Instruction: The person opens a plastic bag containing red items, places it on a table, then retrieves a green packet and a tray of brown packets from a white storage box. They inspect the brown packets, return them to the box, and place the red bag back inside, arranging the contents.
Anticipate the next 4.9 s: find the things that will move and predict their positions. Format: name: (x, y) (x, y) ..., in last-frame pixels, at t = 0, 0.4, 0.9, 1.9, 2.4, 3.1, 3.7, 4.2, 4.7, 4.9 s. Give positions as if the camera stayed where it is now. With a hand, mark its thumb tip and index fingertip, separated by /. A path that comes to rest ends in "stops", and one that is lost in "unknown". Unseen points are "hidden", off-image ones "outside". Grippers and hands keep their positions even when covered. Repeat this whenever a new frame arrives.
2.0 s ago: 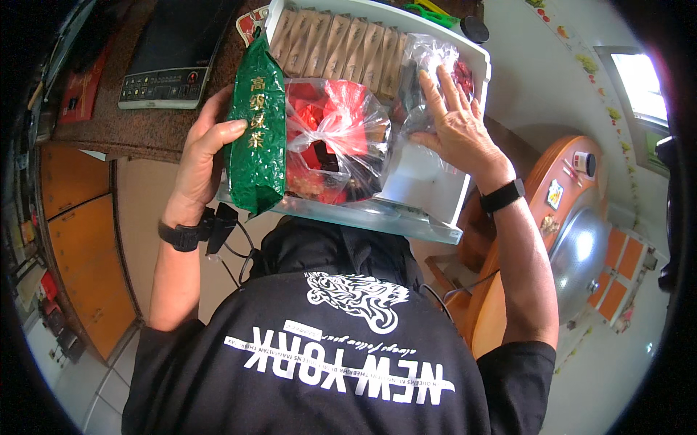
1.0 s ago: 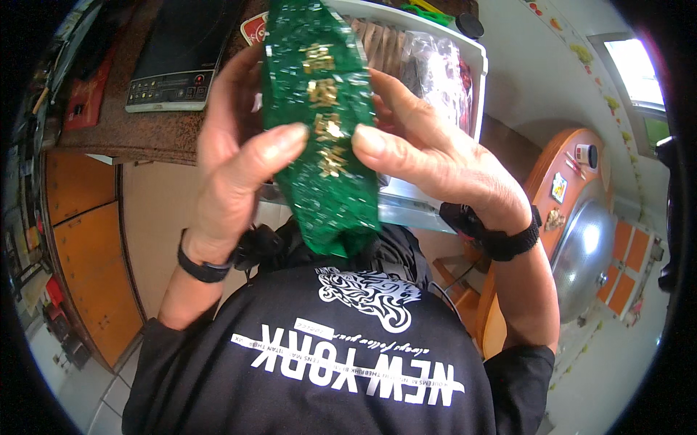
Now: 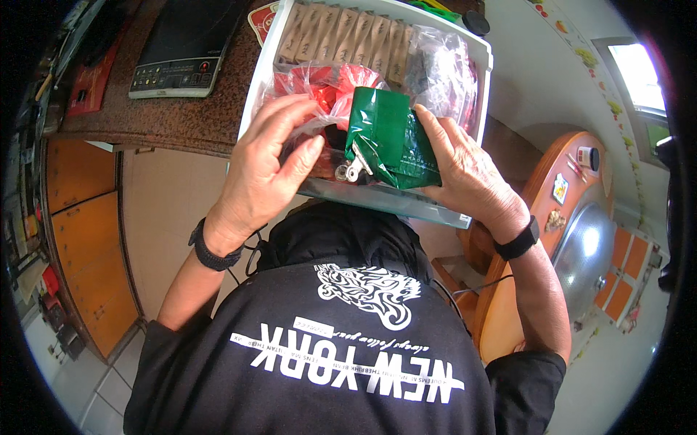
green foil tea packet: (392, 139) (393, 149) (387, 155) (385, 165) stops
left hand: (318, 143)/(315, 103) (364, 169)/(371, 140) (343, 163)/(349, 141) (344, 144)/(361, 97) (324, 150)/(333, 92) (261, 139)/(238, 99) (282, 138)/(266, 109) stops
right hand: (424, 179)/(421, 107) (421, 194)/(416, 122) (401, 174)/(413, 135) (430, 122)/(442, 73) (424, 117)/(440, 64) (400, 104)/(411, 50) (305, 126)/(307, 81) (305, 127)/(303, 84) (336, 42)/(335, 12) (330, 78)/(320, 25)

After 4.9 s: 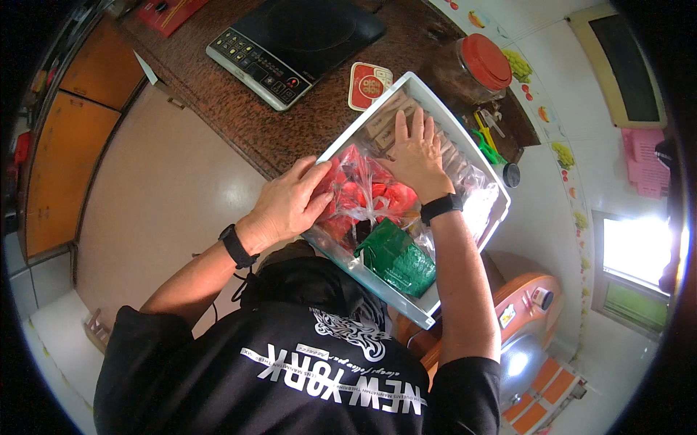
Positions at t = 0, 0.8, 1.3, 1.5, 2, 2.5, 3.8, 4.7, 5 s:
left hand: (327, 197)/(326, 163) (318, 199)/(325, 161) (321, 197)/(325, 161) (321, 198)/(325, 161) (318, 197)/(324, 162) (309, 164)/(310, 131) (372, 104)/(375, 89) (385, 84)/(395, 74) (386, 79)/(396, 76)
right hand: (383, 160)/(403, 112) (395, 153)/(407, 104) (399, 157)/(428, 113) (398, 163)/(425, 119) (391, 176)/(408, 146) (467, 232)/(479, 212) (462, 241)/(481, 229) (460, 241)/(472, 231) (460, 240)/(471, 232)

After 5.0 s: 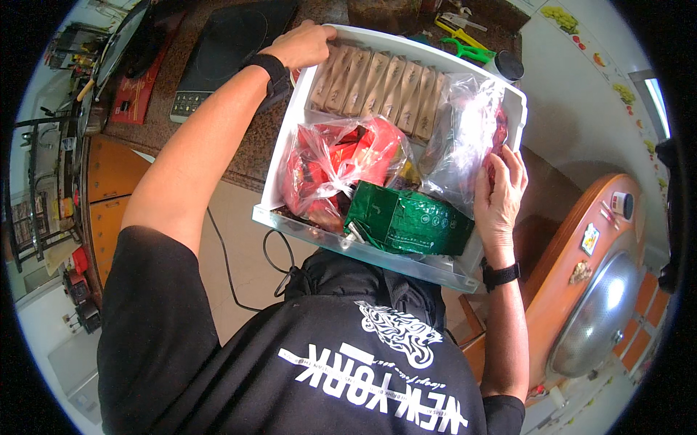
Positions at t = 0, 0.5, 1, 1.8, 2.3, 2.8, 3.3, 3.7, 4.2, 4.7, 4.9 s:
clear zip bag of red foil balls: (464, 137) (464, 137) (464, 137) (473, 140) (471, 138) (478, 134) (479, 141) (426, 127) (208, 80) (226, 79) (228, 91)
left hand: (319, 46)/(332, 36) (321, 46)/(337, 36) (319, 52)/(331, 38) (474, 132)/(446, 121) (479, 142)/(459, 123) (490, 128)/(459, 118) (511, 151)/(493, 120) (421, 92)/(435, 79) (158, 97)/(174, 81) (196, 94)/(205, 87) (199, 108)/(204, 105)
right hand: (485, 170)/(492, 155) (484, 169)/(491, 157) (467, 170)/(504, 150) (463, 185)/(494, 170) (455, 185)/(478, 171) (443, 161)/(481, 150) (482, 148)/(493, 144) (419, 167)/(470, 86) (454, 101)/(457, 102) (424, 99)/(434, 116) (426, 92)/(437, 109)

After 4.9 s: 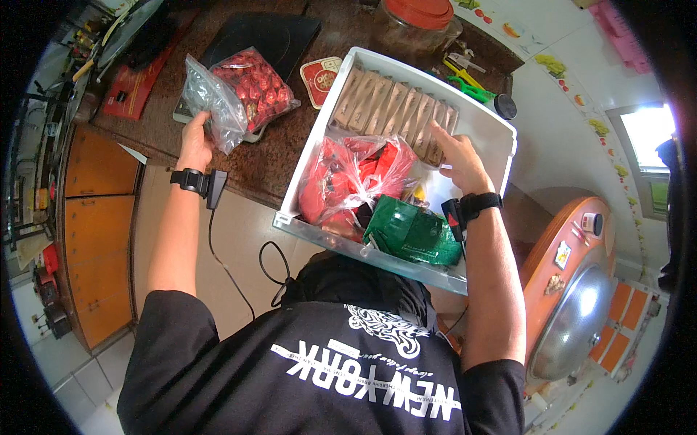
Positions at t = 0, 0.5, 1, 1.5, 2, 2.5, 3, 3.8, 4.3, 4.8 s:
clear tray of brown packets: (395, 114) (397, 113) (434, 119) (451, 201) (408, 230) (392, 234) (398, 240) (388, 252) stops
left hand: (208, 108)/(211, 106) (242, 139)/(233, 121) (322, 209)/(316, 173) (332, 193)/(351, 158) (314, 209)/(331, 177) (289, 232)/(313, 196) (296, 239)/(323, 213) (291, 275)/(312, 239) stops
right hand: (433, 122)/(436, 138) (442, 116)/(436, 130) (478, 124)/(470, 127) (543, 210)/(518, 197) (521, 227)/(485, 219) (505, 238)/(476, 215) (508, 263)/(478, 224) (497, 239)/(471, 226) (495, 266)/(476, 220) (494, 270)/(477, 217)

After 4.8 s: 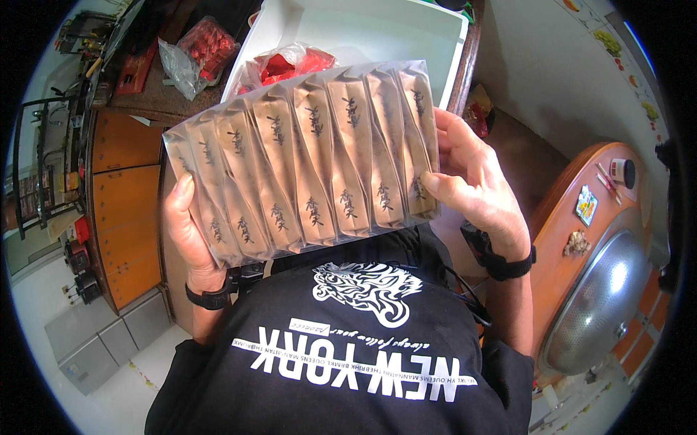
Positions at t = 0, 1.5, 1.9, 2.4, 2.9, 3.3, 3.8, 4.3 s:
clear tray of brown packets: (308, 163) (315, 156) (315, 153) (327, 159) (317, 162) (317, 162) (327, 160) (362, 153)
left hand: (175, 180)/(208, 151) (185, 172)/(221, 144) (190, 168)/(228, 140) (230, 158)/(264, 140) (229, 169)/(260, 145) (234, 171)/(259, 148) (252, 174)/(266, 138) (292, 158)/(300, 128)
right hand: (428, 176)/(415, 113) (427, 162)/(421, 101) (426, 157)/(424, 99) (429, 164)/(426, 114) (413, 167)/(415, 117) unknown

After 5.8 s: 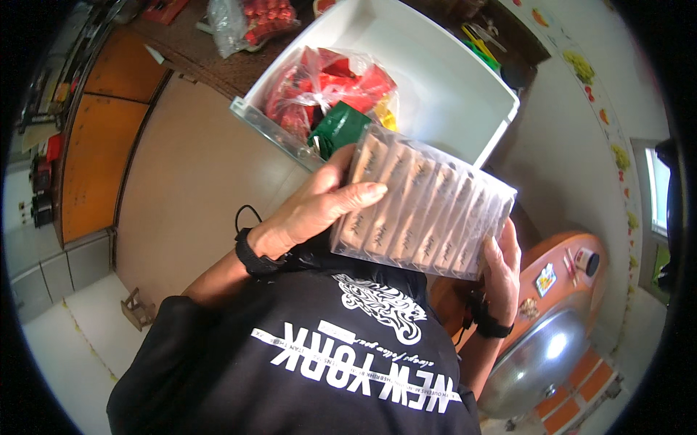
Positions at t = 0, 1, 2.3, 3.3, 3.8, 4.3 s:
left hand: (384, 184)/(384, 153) (348, 185)/(360, 147) (342, 185)/(347, 147) (332, 198)/(341, 149) (324, 190)/(334, 145) (298, 174)/(315, 131)
right hand: (491, 238)/(492, 206) (485, 234)/(487, 206) (482, 240)/(484, 207) (479, 242)/(479, 209) (480, 239)/(478, 205) (496, 242)/(497, 199)

